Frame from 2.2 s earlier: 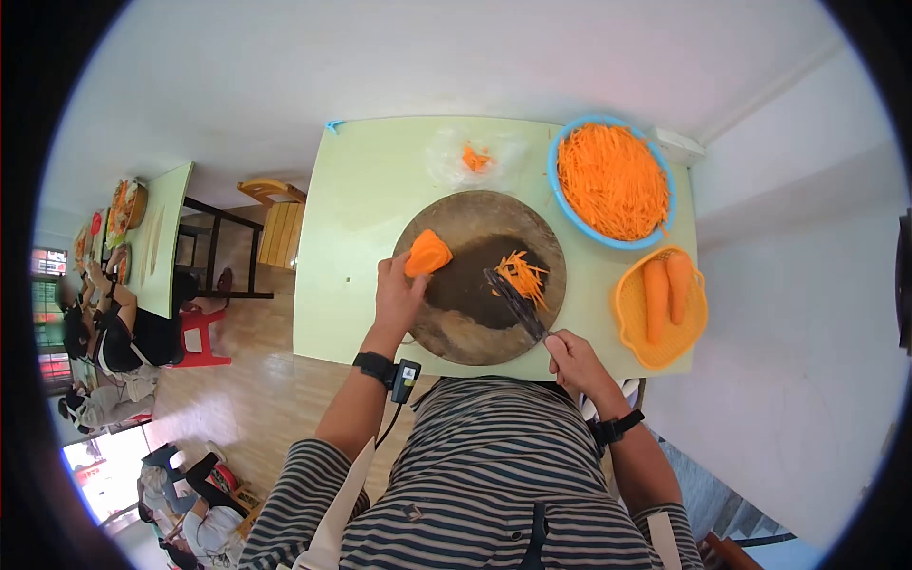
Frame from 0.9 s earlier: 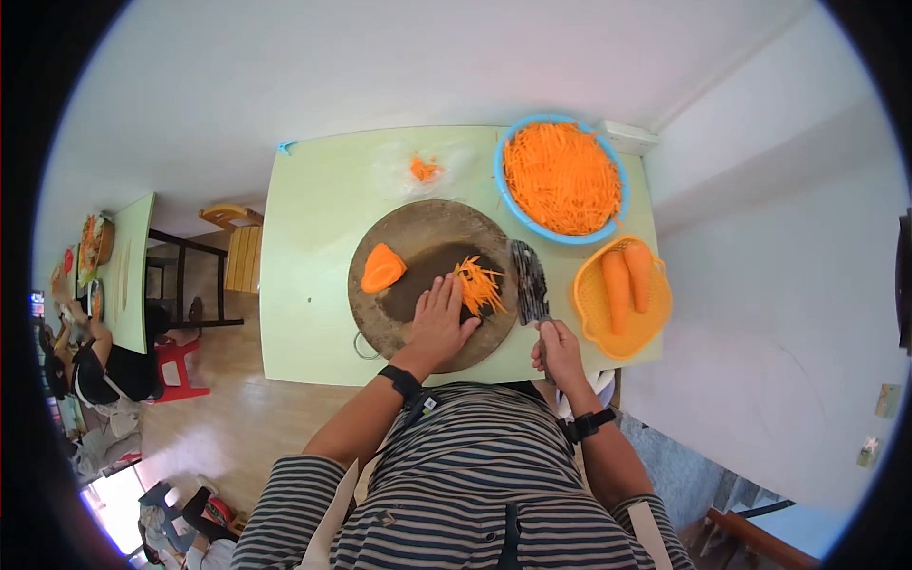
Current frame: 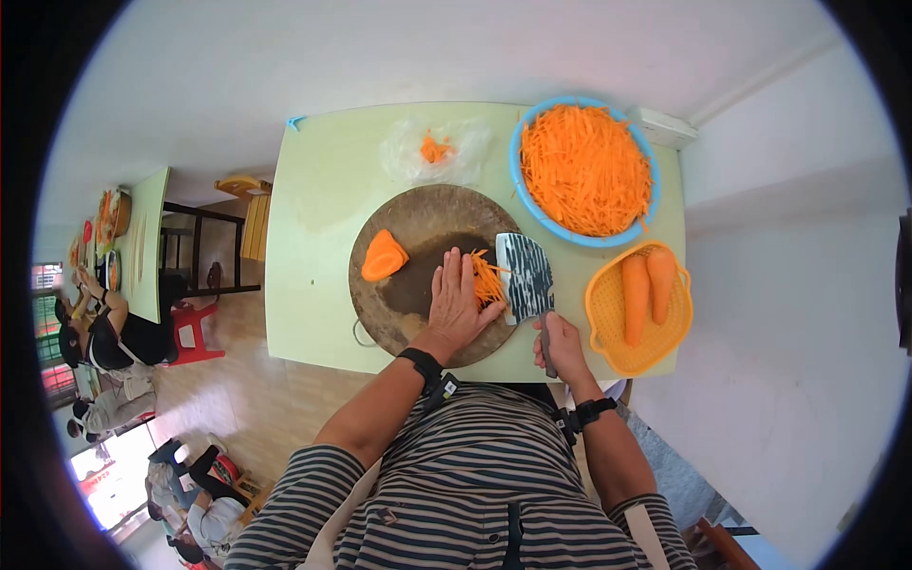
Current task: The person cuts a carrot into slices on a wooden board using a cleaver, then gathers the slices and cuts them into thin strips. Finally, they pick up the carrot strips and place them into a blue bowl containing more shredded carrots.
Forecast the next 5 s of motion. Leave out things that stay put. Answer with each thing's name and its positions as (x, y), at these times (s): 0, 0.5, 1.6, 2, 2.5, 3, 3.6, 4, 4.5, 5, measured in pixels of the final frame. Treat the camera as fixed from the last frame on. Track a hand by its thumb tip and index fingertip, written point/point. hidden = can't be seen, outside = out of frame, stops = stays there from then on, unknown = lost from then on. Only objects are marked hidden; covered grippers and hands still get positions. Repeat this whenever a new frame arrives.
cleaver with striped blade: (527, 281) (498, 292) (616, 234) (635, 189) (660, 197) (675, 209) (664, 199) (671, 202) (661, 199) (658, 211)
bunch of thin carrot strips: (484, 281) (481, 285) (607, 197) hidden hidden hidden hidden hidden hidden hidden
left hand: (500, 305)/(466, 254) (503, 294)/(466, 252) (620, 227)/(629, 196) (627, 159)/(628, 134) (614, 140)/(604, 126) (601, 114)/(593, 100) (636, 152)/(631, 126) (620, 189)/(615, 165) (614, 144)/(610, 142) (597, 157)/(590, 156)
right hand: (551, 313)/(536, 328) (514, 322)/(508, 344) (622, 278)/(593, 301) (648, 218)/(625, 242) (676, 240)/(652, 258) (686, 254)/(662, 267) (675, 242)/(652, 256) (678, 246)/(655, 256) (674, 244)/(651, 257) (669, 258)/(648, 270)

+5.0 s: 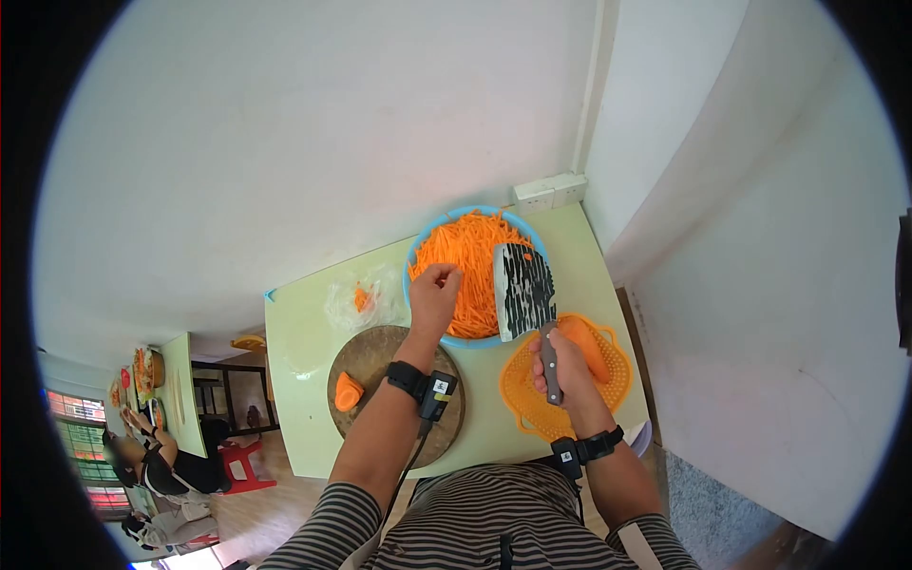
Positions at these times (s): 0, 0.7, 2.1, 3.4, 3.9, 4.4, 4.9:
cleaver with striped blade: (526, 294) (542, 306) (416, 411) (429, 404) (429, 410) stops
large stack of carrot slices: (348, 392) (348, 392) (351, 385) (360, 393) (362, 395) (354, 405) (354, 410)
left hand: (457, 270)/(455, 270) (422, 258)/(423, 250) (360, 397)/(339, 377) (361, 400)/(349, 383) (363, 390)/(359, 378) (348, 393)/(345, 381) (359, 426)/(345, 414)
right hand: (553, 331)/(535, 350) (571, 349)/(550, 366) (435, 440)/(450, 447) (448, 434)/(461, 442) (449, 441)/(462, 449) stops

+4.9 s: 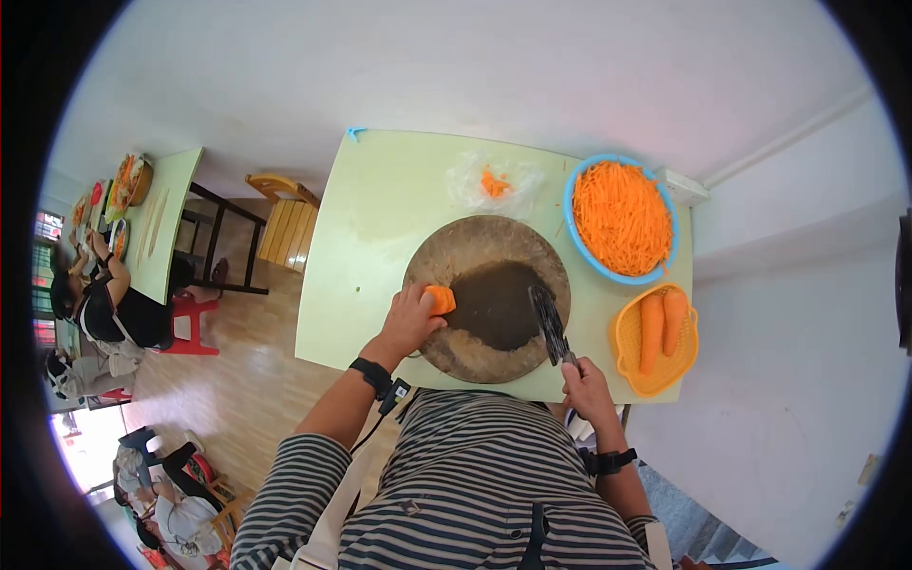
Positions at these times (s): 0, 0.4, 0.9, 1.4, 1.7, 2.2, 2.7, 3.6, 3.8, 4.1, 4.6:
cleaver with striped blade: (549, 328) (549, 328) (550, 329) (550, 332) (550, 332) (553, 336) (550, 341) (518, 333) (520, 334) (519, 334) (516, 326)
small stack of carrot slices: hidden hidden hidden hidden (458, 288) (511, 319) (508, 313) stops
left hand: (439, 319)/(431, 300) (437, 307)/(429, 290) (433, 287)/(422, 265) (424, 275)/(419, 266) (455, 290)/(452, 284) (509, 323)/(513, 312) (502, 321)/(498, 314) (498, 332)/(501, 320) stops
right hand: (564, 366)/(565, 375) (563, 366)/(565, 374) (566, 366)/(566, 377) (566, 369)/(567, 379) (566, 369)/(566, 379) (569, 373)/(568, 384) (563, 378)/(562, 387) (539, 378)/(541, 359) (537, 381)/(540, 361) (536, 379)/(540, 359) (534, 368)/(537, 349)

